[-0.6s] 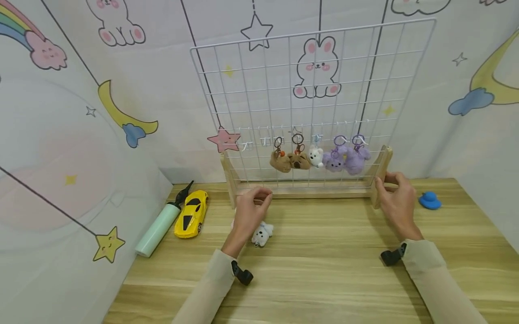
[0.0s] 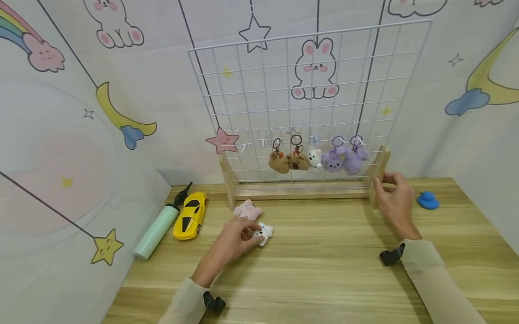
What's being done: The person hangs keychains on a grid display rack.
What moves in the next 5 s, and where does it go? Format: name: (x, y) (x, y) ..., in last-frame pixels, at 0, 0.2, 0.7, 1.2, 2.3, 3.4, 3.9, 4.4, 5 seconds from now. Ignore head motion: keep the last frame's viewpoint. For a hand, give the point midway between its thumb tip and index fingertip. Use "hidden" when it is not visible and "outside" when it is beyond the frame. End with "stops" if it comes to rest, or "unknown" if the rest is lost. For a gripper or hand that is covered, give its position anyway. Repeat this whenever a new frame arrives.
white plush bear keychain: (264, 234) (263, 234) (269, 228) (265, 224) (260, 211) (271, 184) (272, 170) (270, 169) (266, 163)
left hand: (258, 233) (260, 236) (260, 225) (257, 217) (255, 198) (262, 167) (258, 154) (256, 153) (253, 153)

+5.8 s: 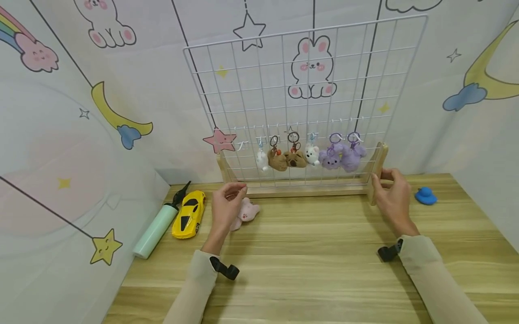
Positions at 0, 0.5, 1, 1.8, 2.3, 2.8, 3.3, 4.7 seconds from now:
pink plush keychain: (247, 212) (247, 212) (251, 212) (254, 219) (254, 217) (260, 202) (258, 189) (249, 175)
left hand: (242, 186) (243, 198) (246, 201) (253, 207) (259, 205) (257, 183) (250, 166) (236, 154)

